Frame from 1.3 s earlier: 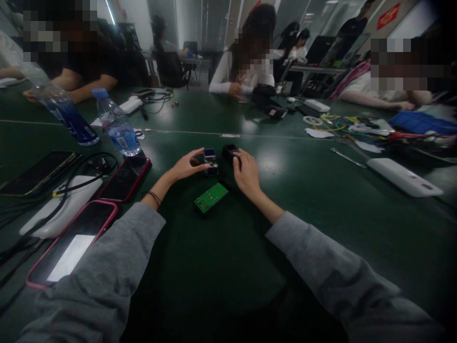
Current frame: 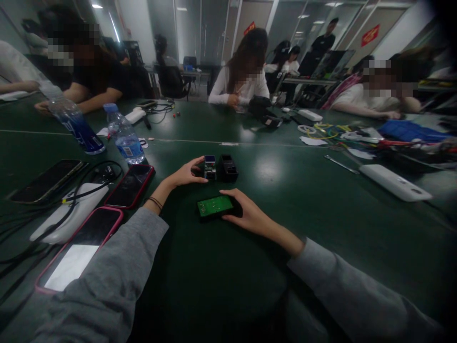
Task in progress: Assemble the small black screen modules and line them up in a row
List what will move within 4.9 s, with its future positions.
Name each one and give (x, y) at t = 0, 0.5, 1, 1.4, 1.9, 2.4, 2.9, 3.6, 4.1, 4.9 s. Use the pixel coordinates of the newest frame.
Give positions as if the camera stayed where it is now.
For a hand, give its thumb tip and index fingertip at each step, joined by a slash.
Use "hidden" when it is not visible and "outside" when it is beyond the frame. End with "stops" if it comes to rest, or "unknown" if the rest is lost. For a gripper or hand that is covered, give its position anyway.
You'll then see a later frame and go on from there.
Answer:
green circuit board with small screen: (215, 205) (246, 192) (266, 182) (271, 180) (272, 180) (265, 184) hidden hidden (252, 166) (252, 166)
black module casing: (216, 211) (246, 197) (265, 187) (270, 185) (271, 184) (271, 181) (257, 167) (248, 168) (275, 160) (275, 170)
right hand: (223, 217)/(220, 192) (250, 206)/(254, 190) (266, 190)/(272, 184) (268, 188)/(278, 178) (271, 188)/(278, 178) (269, 190)/(277, 176) (259, 177)/(256, 162) (245, 178)/(248, 162) (269, 169)/(277, 153) (236, 180)/(232, 165)

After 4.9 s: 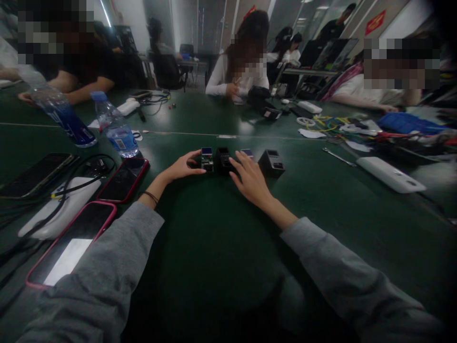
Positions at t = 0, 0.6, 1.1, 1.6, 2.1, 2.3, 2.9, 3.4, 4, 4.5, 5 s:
left hand: (203, 172)/(203, 149) (203, 172)/(203, 150) (200, 172)/(201, 149) (200, 171)/(201, 148) (195, 156)/(198, 149) (185, 153)/(188, 142) (190, 161)/(191, 154) stops
right hand: (233, 173)/(229, 158) (230, 173)/(224, 160) (245, 171)/(242, 154) (269, 160)/(269, 148) (264, 170)/(265, 156) stops

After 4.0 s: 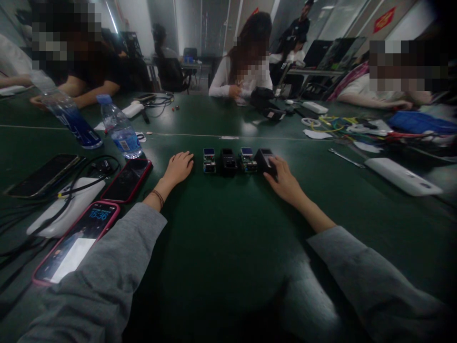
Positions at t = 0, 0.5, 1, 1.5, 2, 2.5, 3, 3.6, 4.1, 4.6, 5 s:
left hand: (192, 161)/(193, 155) (192, 162)/(193, 155) (192, 161)/(193, 155) (192, 161)/(194, 155) (192, 162)/(194, 156) (193, 161)/(194, 155) (192, 161)/(195, 155) (192, 161)/(194, 155) (217, 172)/(218, 161) (203, 157)/(207, 146) (192, 163)/(195, 157)
right hand: (265, 174)/(269, 158) (264, 173)/(269, 158) (265, 173)/(269, 157) (265, 173)/(269, 157) (252, 174)/(257, 152) (220, 174)/(219, 154) (223, 172)/(224, 151) (239, 174)/(241, 156) (234, 178)/(228, 162) (234, 177)/(231, 158) (231, 177)/(227, 161)

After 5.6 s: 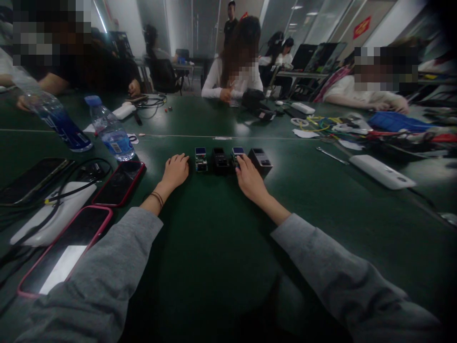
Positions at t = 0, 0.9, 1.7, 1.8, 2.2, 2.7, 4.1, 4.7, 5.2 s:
black module casing: (261, 161) (256, 160) (253, 159) (254, 160) (254, 160) (254, 160) (246, 159) stops
right hand: (237, 169)/(236, 156) (257, 168)/(260, 156) (253, 168)/(254, 155) (254, 166)/(256, 153) (221, 171)/(221, 153) (214, 171)/(214, 158) (245, 170)/(249, 155) (243, 170)/(251, 152) (247, 167)/(251, 156)

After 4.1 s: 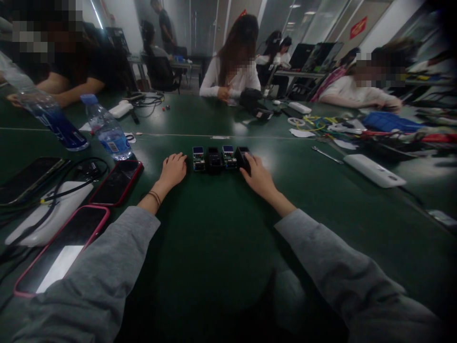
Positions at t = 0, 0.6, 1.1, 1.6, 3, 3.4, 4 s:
black module casing: (243, 158) (244, 158) (246, 158) hidden hidden (407, 233) (407, 233)

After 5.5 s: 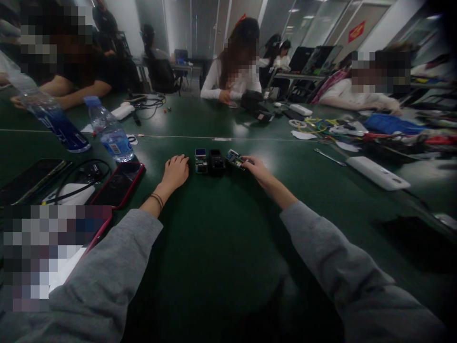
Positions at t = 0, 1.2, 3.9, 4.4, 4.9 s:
left hand: (187, 165)/(190, 158) (182, 151)/(174, 130) (188, 164)/(189, 157) stops

